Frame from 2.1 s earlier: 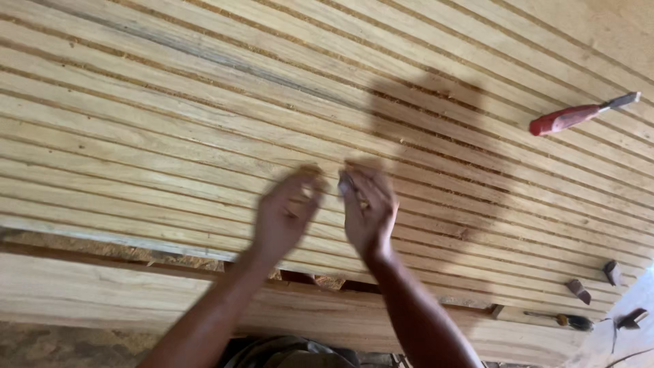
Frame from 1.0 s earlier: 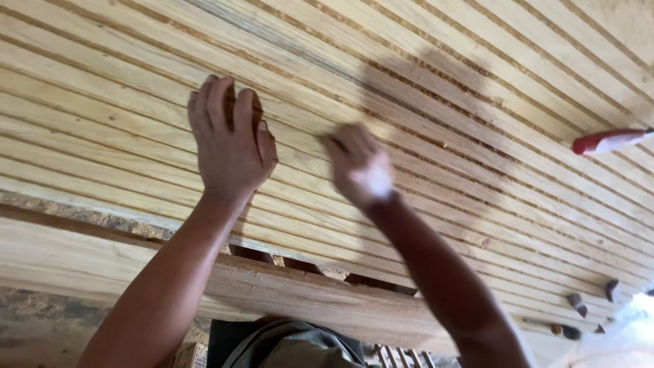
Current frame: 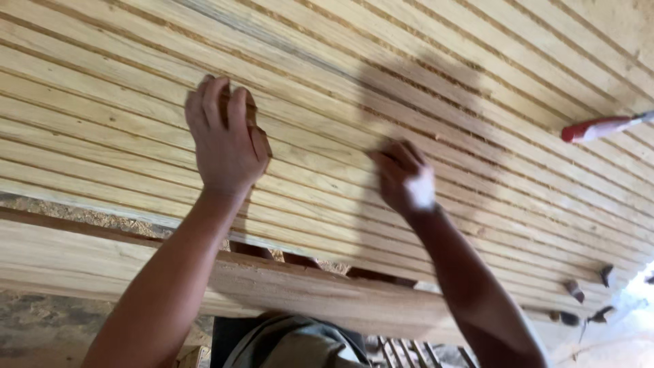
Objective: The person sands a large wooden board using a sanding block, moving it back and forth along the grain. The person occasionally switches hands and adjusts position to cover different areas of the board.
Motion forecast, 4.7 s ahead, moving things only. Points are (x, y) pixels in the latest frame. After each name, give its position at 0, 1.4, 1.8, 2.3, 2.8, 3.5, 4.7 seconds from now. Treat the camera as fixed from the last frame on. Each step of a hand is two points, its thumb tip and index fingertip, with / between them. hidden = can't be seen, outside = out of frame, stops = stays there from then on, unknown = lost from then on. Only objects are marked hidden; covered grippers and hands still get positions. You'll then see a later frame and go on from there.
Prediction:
small folded piece of sandpaper: (376, 153) (352, 145) (297, 129) (313, 127) (389, 152) (419, 151) (404, 143)
left hand: (249, 125)/(241, 91) (252, 127)/(242, 91) (244, 123)/(238, 96) (226, 123)/(232, 96) (235, 113)/(241, 89) (412, 151)/(418, 146) (406, 138)/(405, 145)
right hand: (376, 148)/(364, 149) (352, 143)/(342, 148) (309, 128)/(295, 131) (326, 134)/(315, 132) (401, 152)/(380, 148) (519, 224)/(536, 220) (514, 217)/(527, 215)

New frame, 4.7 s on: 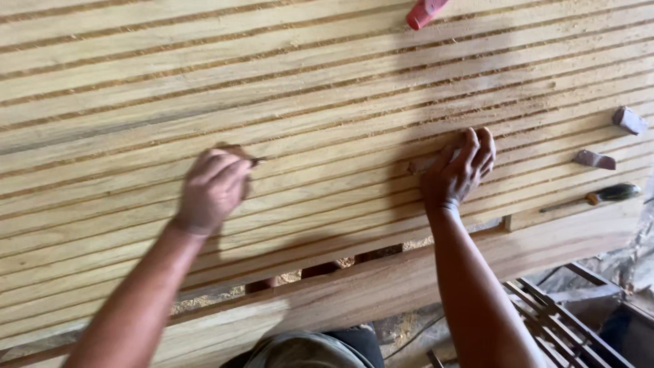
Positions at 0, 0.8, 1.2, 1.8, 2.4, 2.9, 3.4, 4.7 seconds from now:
small folded piece of sandpaper: (251, 162) (320, 143) (327, 145) (326, 140) (389, 122) (341, 137) (231, 162) (390, 127)
left hand: (251, 155)/(253, 162) (312, 145)/(319, 150) (320, 145)/(326, 146) (315, 143)/(319, 148) (372, 133)/(380, 133) (339, 141)/(344, 140) (232, 153)/(234, 157) (382, 131)/(393, 125)
right hand: (454, 142)/(468, 131) (451, 139)/(463, 129) (442, 140)/(460, 127) (447, 140)/(463, 128) (442, 140)/(460, 128) (443, 141)/(462, 127) (443, 132)/(457, 122) (447, 136)/(462, 126)

